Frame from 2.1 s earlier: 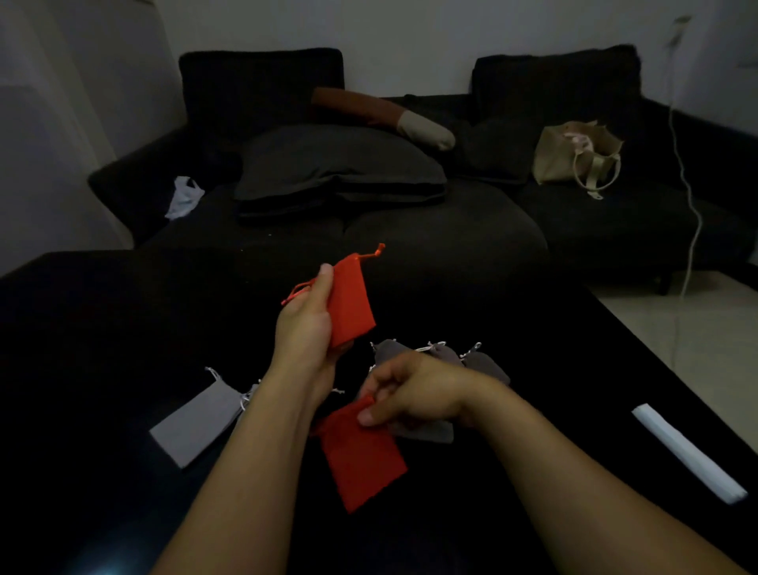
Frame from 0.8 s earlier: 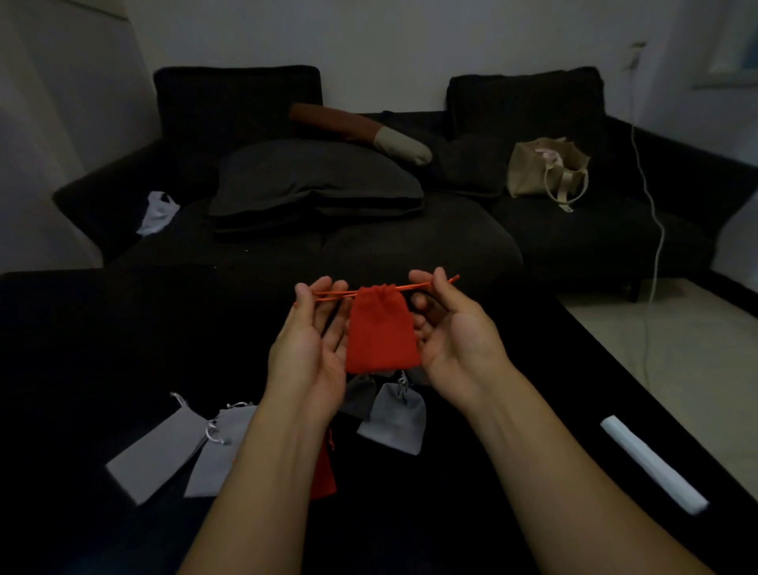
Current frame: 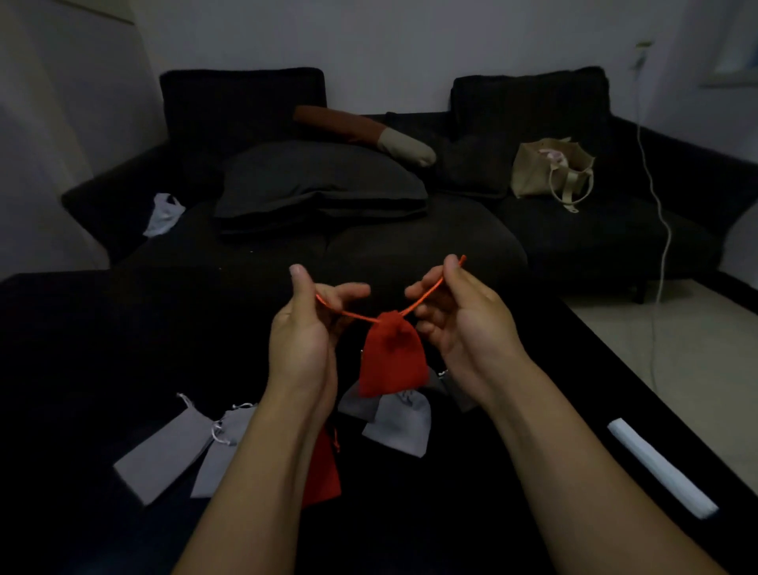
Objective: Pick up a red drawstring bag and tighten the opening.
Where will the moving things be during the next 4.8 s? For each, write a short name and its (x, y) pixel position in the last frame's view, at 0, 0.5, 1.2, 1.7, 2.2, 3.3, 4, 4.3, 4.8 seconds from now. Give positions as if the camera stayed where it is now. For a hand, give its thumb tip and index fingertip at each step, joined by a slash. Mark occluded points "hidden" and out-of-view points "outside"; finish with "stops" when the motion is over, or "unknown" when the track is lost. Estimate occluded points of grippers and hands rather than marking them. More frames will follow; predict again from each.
red drawstring bag: (392, 357) (375, 384) (428, 409) (416, 397) (402, 379) (399, 380) (387, 361) (385, 354) (365, 365)
left hand: (293, 265)/(337, 304) (367, 289)/(392, 294) (413, 309)/(414, 346) (395, 316)/(415, 338) (390, 322)/(387, 307) (387, 334)/(384, 315) (383, 331)/(382, 311) (377, 323)/(374, 303) (384, 320)/(379, 295)
right hand: (445, 256)/(426, 279) (397, 281)/(379, 296) (397, 300)/(387, 308) (409, 323)/(405, 325) (390, 341)/(393, 346) (389, 345)/(393, 343) (385, 337)/(385, 331) (402, 315)/(397, 317) (392, 304)/(371, 305)

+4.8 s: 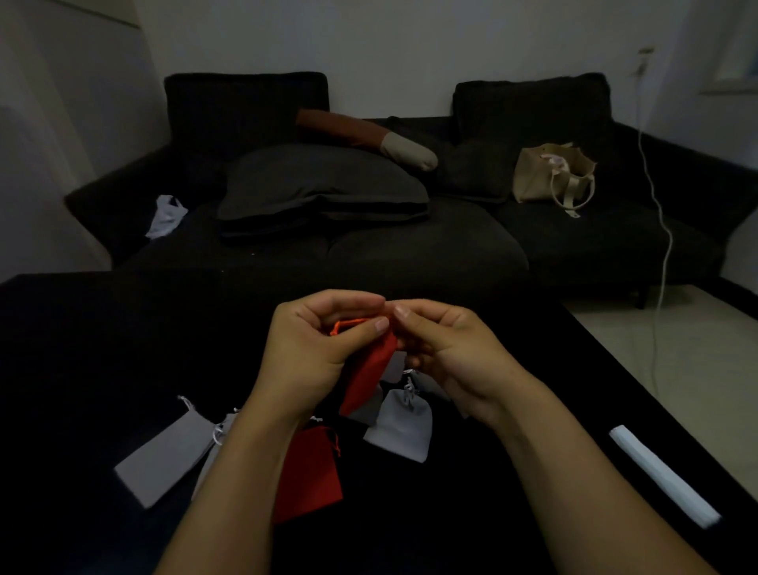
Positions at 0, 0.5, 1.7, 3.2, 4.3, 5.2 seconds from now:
red drawstring bag: (367, 370) (386, 330) (401, 342) (363, 392) (365, 399) (413, 396)
left hand: (386, 325)/(382, 300) (339, 291)/(350, 280) (398, 346)/(399, 359) (384, 344)/(396, 343) (376, 340)/(376, 316) (393, 334)/(400, 322)
right hand: (395, 309)/(374, 309) (421, 295)/(420, 278) (418, 299)/(408, 295) (392, 350)/(382, 337) (414, 355)/(406, 352) (400, 335)/(403, 337)

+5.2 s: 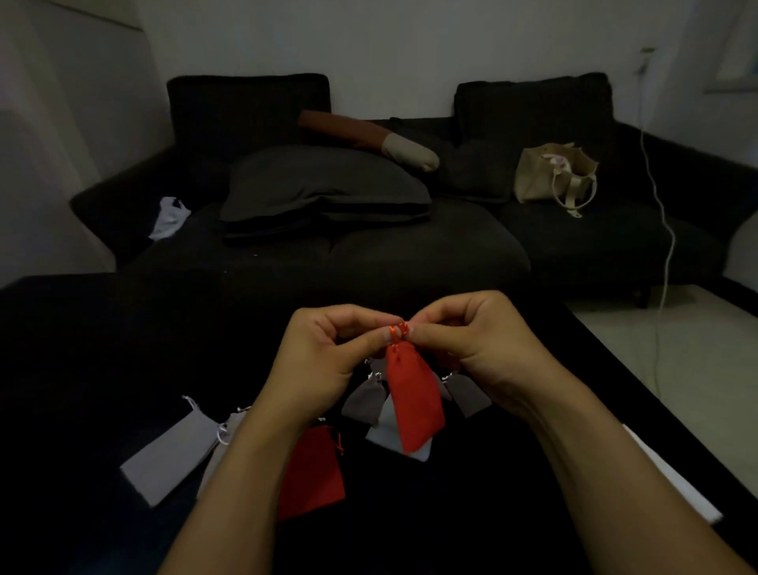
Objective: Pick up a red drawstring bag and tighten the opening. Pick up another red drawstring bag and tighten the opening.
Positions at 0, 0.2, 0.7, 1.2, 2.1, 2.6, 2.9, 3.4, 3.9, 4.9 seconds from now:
red drawstring bag: (415, 395) (396, 385) (395, 369) (397, 366) (397, 358) (397, 373) (404, 380) (408, 361) (392, 374) (380, 409)
red drawstring bag: (311, 473) (311, 473) (311, 473) (311, 473) (311, 473) (311, 473) (311, 473) (311, 473) (311, 473) (315, 411)
left hand: (395, 333)/(401, 321) (391, 322)/(397, 314) (396, 334)/(398, 325) (395, 321)/(402, 320) (399, 332)/(407, 321) (404, 344)/(412, 333) (400, 332)/(406, 331) (384, 315)/(391, 321) (376, 321)/(383, 329) (303, 396)/(299, 400)
right hand: (402, 335)/(404, 336) (408, 330)/(398, 330) (401, 349)/(397, 337) (406, 331)/(394, 330) (400, 315)/(401, 331) (401, 329)/(400, 338) (401, 321)/(398, 329) (418, 305)/(414, 322) (387, 344)/(382, 349) (346, 381)/(347, 377)

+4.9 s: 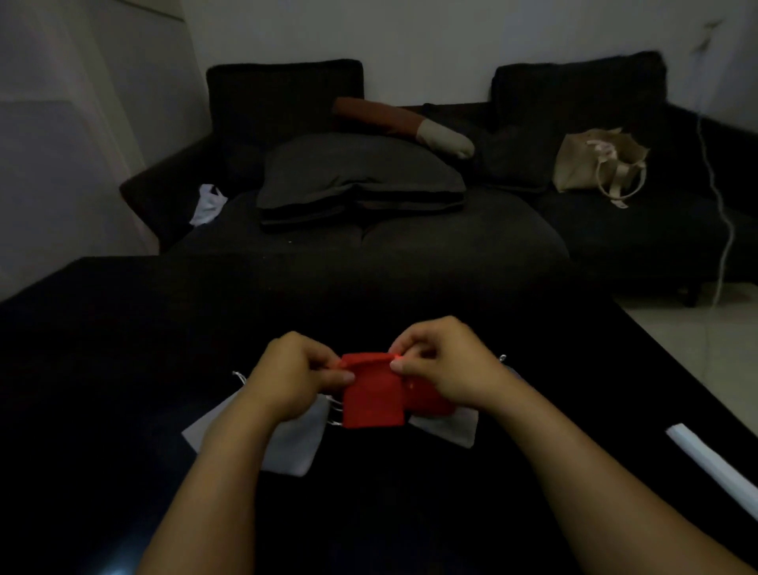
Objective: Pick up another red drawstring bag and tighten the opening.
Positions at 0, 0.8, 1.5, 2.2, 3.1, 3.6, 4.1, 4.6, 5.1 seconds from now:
red drawstring bag: (373, 390) (463, 351) (466, 313) (473, 315) (500, 389) (482, 381) (464, 371) (502, 389) (479, 374)
left hand: (350, 377)/(347, 381) (404, 304)/(416, 323) (346, 267)/(360, 301) (423, 269)/(438, 261) (467, 304)/(497, 323) (443, 295)/(470, 323) (452, 298)/(461, 298) (451, 313)/(462, 308) (455, 295)/(468, 293)
right hand: (393, 365)/(393, 361) (491, 313)/(483, 310) (521, 280)/(524, 313) (498, 259)/(491, 279) (468, 290)/(457, 292) (468, 303)/(467, 294) (457, 327)/(456, 299) (450, 328)/(474, 335) (461, 284)/(436, 296)

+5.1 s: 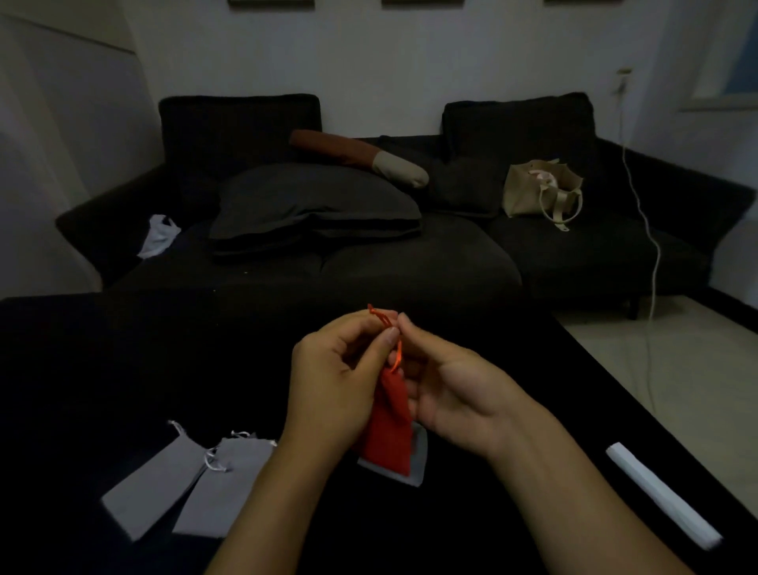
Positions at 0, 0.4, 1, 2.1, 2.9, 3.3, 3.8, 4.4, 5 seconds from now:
red drawstring bag: (390, 424) (396, 414) (389, 354) (390, 389) (361, 403) (360, 416) (353, 436) (360, 424) (354, 419)
left hand: (388, 332)/(401, 329) (371, 311)/(393, 311) (322, 297)/(339, 310) (372, 357)/(372, 376) (374, 342)/(389, 343) (373, 358)/(386, 356) (377, 375)/(386, 384) (371, 364)/(386, 356) (366, 357)/(360, 335)
right hand: (393, 320)/(371, 333) (384, 317)/(368, 318) (426, 298)/(425, 303) (389, 347)/(399, 373) (388, 357)/(386, 361) (382, 363)/(371, 353) (375, 378)/(368, 373) (385, 361)/(389, 358) (392, 362)/(384, 360)

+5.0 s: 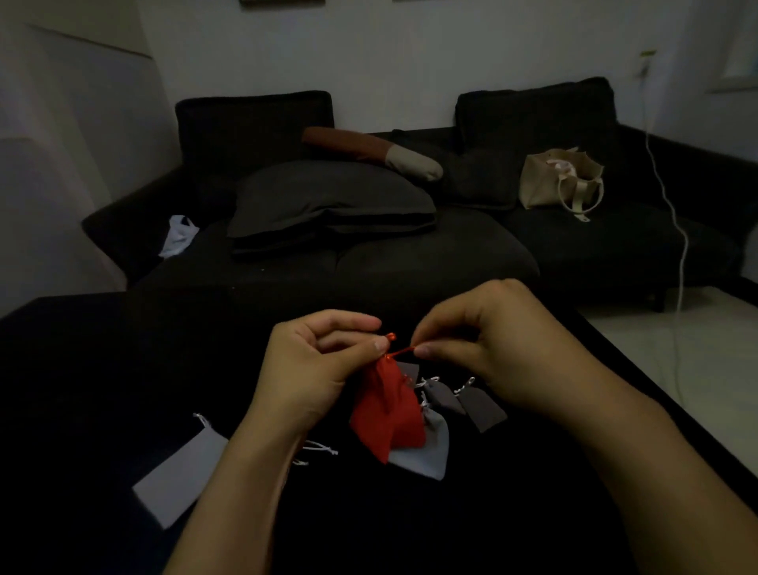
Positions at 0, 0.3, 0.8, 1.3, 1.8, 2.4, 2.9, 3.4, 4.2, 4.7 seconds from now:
red drawstring bag: (377, 410) (409, 431) (406, 389) (405, 369) (403, 368) (406, 364) (410, 401) (424, 393) (443, 365) (400, 367)
left hand: (387, 349)/(381, 327) (410, 372)/(412, 330) (398, 333)/(403, 305) (396, 317)/(403, 309) (398, 311)/(403, 303) (400, 316)/(404, 300) (406, 332)/(419, 315) (412, 332)/(426, 323) (405, 316)/(419, 308) (389, 334)/(397, 317)
right hand: (414, 353)/(406, 351) (406, 350)/(394, 342) (413, 339)/(411, 337) (407, 326)/(401, 328) (407, 316)/(391, 328) (408, 323)/(394, 335) (413, 315)/(411, 345) (418, 313)/(426, 336) (434, 294)/(426, 326) (430, 306)/(426, 332)

